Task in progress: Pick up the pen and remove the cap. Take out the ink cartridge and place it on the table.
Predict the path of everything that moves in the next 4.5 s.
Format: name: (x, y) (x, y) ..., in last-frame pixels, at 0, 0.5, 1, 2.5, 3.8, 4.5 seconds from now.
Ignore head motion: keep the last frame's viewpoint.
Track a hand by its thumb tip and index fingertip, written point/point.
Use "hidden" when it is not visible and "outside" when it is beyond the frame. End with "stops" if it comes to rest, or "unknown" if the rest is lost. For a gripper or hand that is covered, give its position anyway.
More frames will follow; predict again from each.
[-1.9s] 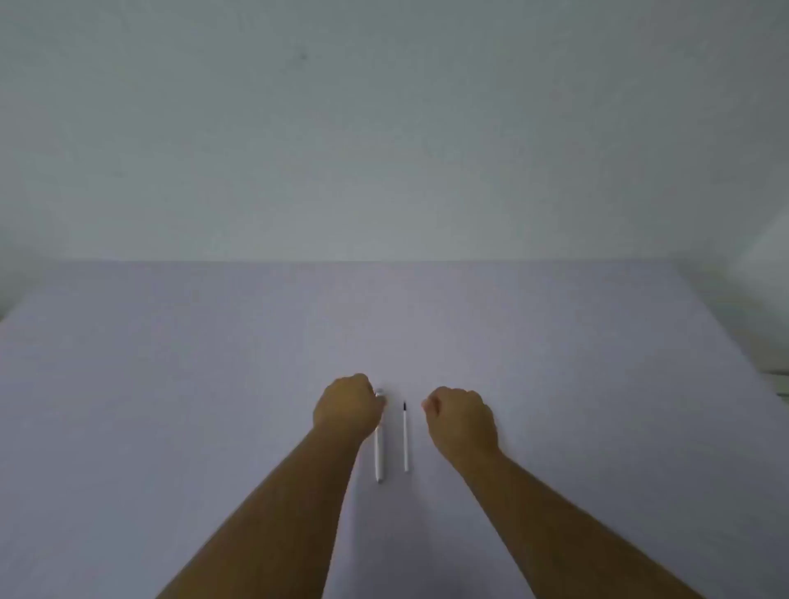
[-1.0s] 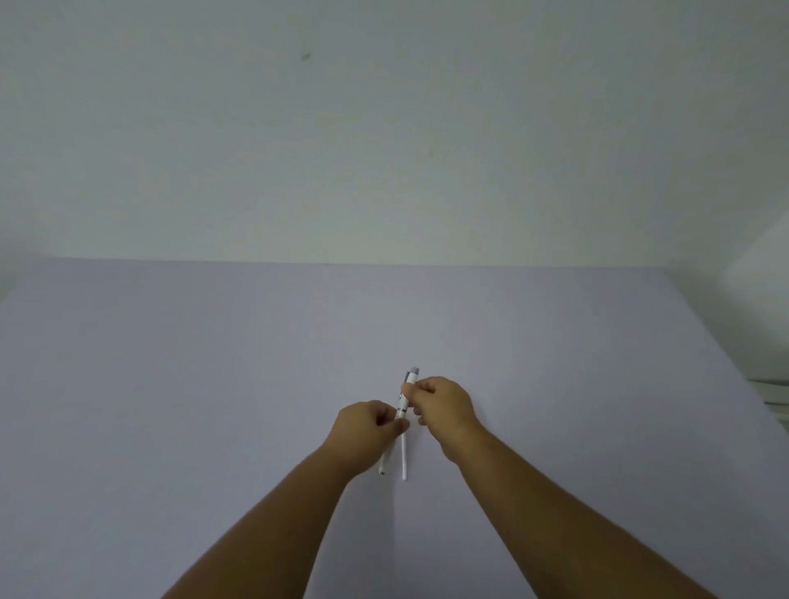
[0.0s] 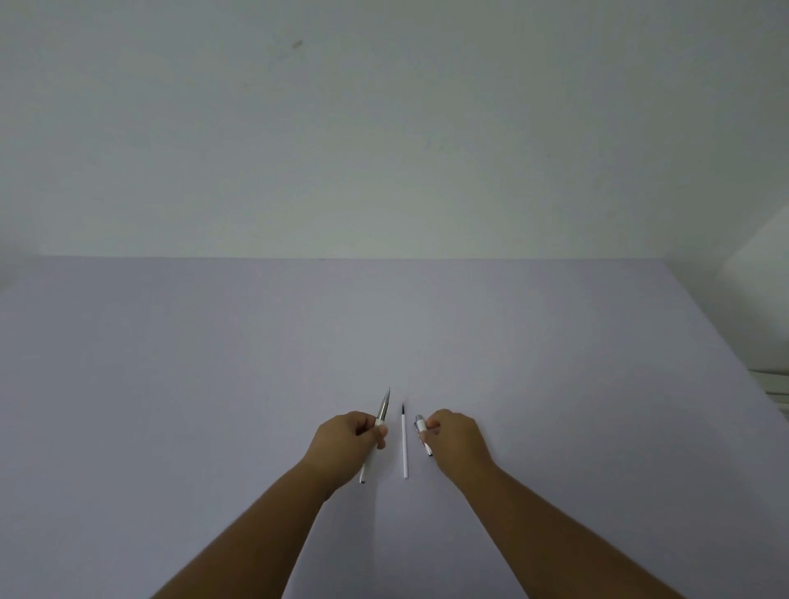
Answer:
white pen barrel: (371, 447) (396, 409) (402, 406) (407, 413) (395, 401) (390, 418)
silver pen grip section: (385, 405) (418, 385) (425, 392) (434, 400) (463, 361) (446, 424)
clear cartridge with dark ink: hidden hidden hidden hidden (415, 386) (408, 403)
left hand: (382, 423)/(384, 441) (398, 401)/(406, 420) (403, 400)/(407, 418) (411, 406)/(410, 433) (400, 395)/(411, 398) (395, 412)/(406, 416)
right hand: (425, 425)/(428, 435) (399, 383)/(402, 398) (413, 395)/(410, 390) (422, 406)/(421, 395) (454, 362)/(459, 353) (449, 429)/(445, 418)

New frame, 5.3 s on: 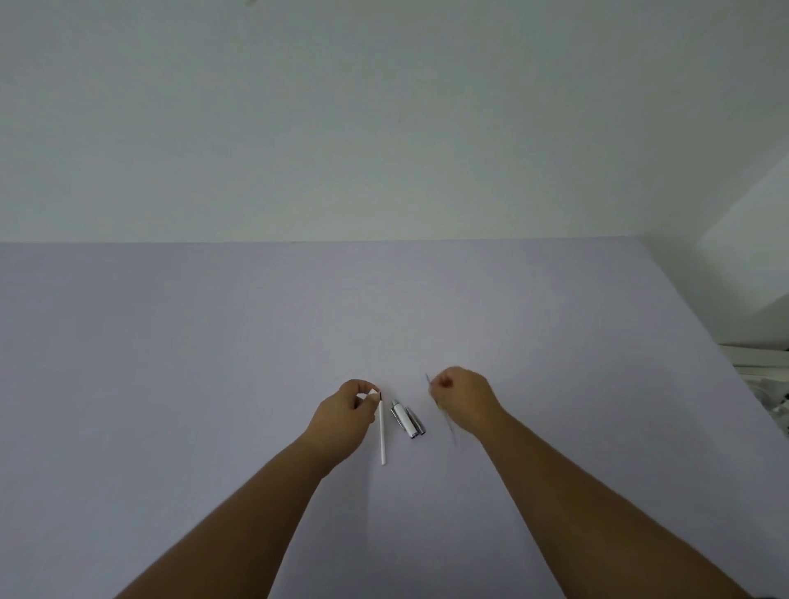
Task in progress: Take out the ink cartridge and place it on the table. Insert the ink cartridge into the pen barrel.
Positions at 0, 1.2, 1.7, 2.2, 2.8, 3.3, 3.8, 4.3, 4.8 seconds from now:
white pen barrel: (366, 396) (349, 398) (336, 409) (355, 405) (371, 399) (370, 406) (366, 408) (379, 405) (383, 401)
silver pen grip section: (417, 421) (417, 421) (417, 421) (417, 421) (417, 421) (417, 421) (425, 382) (423, 355) (413, 371)
white ink cartridge: (382, 430) (382, 430) (371, 425) (390, 371) (390, 384) (383, 386) (381, 390) (396, 388) (397, 389)
left hand: (372, 389)/(380, 394) (355, 394)/(358, 386) (340, 410)/(338, 402) (359, 407)/(362, 402) (380, 399)/(383, 389) (374, 407)/(380, 395) (370, 411)/(377, 399) (384, 408)/(392, 396) (389, 406)/(389, 395)
right hand: (437, 387)/(436, 397) (388, 403)/(397, 413) (384, 427)/(382, 427) (389, 373)/(385, 379) (393, 367)/(395, 377) (422, 387)/(419, 397) (425, 385)/(422, 391) (418, 357)/(414, 361) (408, 373)/(403, 367)

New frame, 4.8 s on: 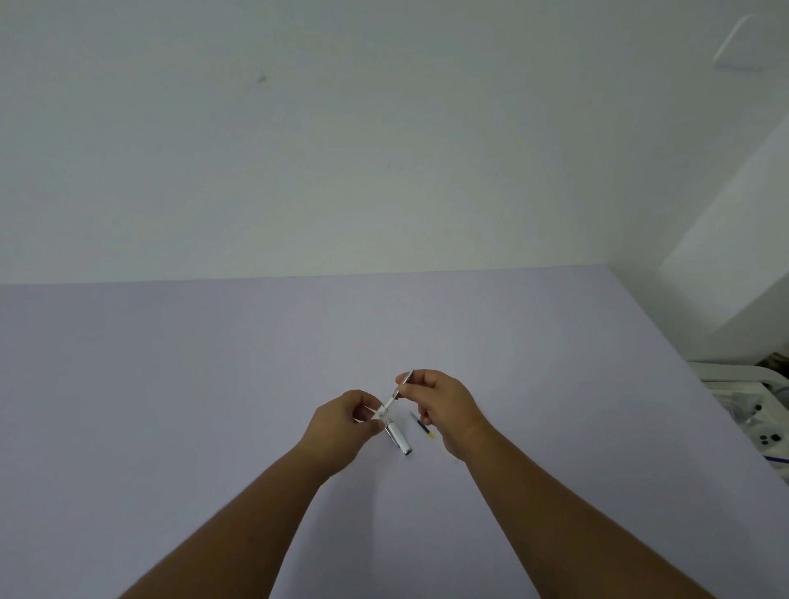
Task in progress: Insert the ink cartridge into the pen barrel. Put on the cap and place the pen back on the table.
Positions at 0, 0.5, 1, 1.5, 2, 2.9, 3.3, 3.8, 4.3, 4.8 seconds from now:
white pen barrel: (377, 415) (387, 407) (391, 402) (391, 399) (390, 400) (393, 398) (393, 398) (364, 399) (353, 429) (367, 429)
white pen cap with clip: (398, 438) (398, 438) (398, 438) (398, 438) (398, 438) (398, 438) (398, 438) (398, 438) (391, 434) (406, 350)
silver pen grip section: (403, 384) (410, 384) (414, 384) (413, 381) (411, 378) (416, 380) (415, 379) (377, 376) (366, 382) (386, 385)
left hand: (383, 420)/(383, 409) (392, 408)/(392, 408) (392, 406)/(395, 404) (393, 403)/(394, 400) (392, 403)/(390, 400) (396, 402)/(396, 400) (396, 400)/(395, 401) (372, 401)/(372, 396) (360, 414)/(371, 408) (375, 415)/(385, 411)
right hand: (399, 388)/(395, 382) (397, 384)/(402, 388) (400, 365)/(409, 391) (400, 372)/(400, 379) (397, 370)/(397, 379) (399, 372)/(398, 381) (399, 374)/(401, 385) (403, 376)/(404, 392) (392, 426)/(399, 425) (404, 347)/(399, 349)

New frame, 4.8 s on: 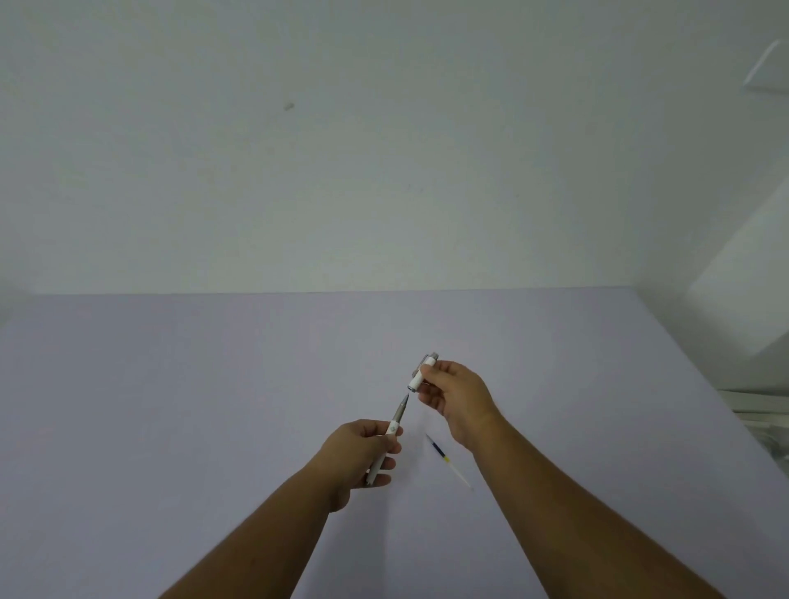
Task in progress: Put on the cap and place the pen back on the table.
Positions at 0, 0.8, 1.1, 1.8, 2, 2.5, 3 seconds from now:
white pen barrel: (382, 452) (389, 447) (391, 447) (390, 474) (395, 482) (400, 480) (401, 480)
white pen cap with clip: (423, 372) (415, 390) (415, 390) (399, 426) stops
clear cartridge with dark ink: (448, 459) (448, 459) (448, 459) (444, 455) (443, 455) (428, 454) (426, 452)
left hand: (390, 437)/(401, 434) (399, 424)/(409, 425) (400, 425)/(412, 425) (395, 455)/(394, 452) (399, 462)/(396, 458) stops
right hand: (421, 368)/(415, 371) (408, 386)/(403, 388) (410, 387)/(402, 387) (450, 457)/(446, 451) (451, 461)/(445, 453) (436, 459)/(430, 453) (428, 456)/(428, 457)

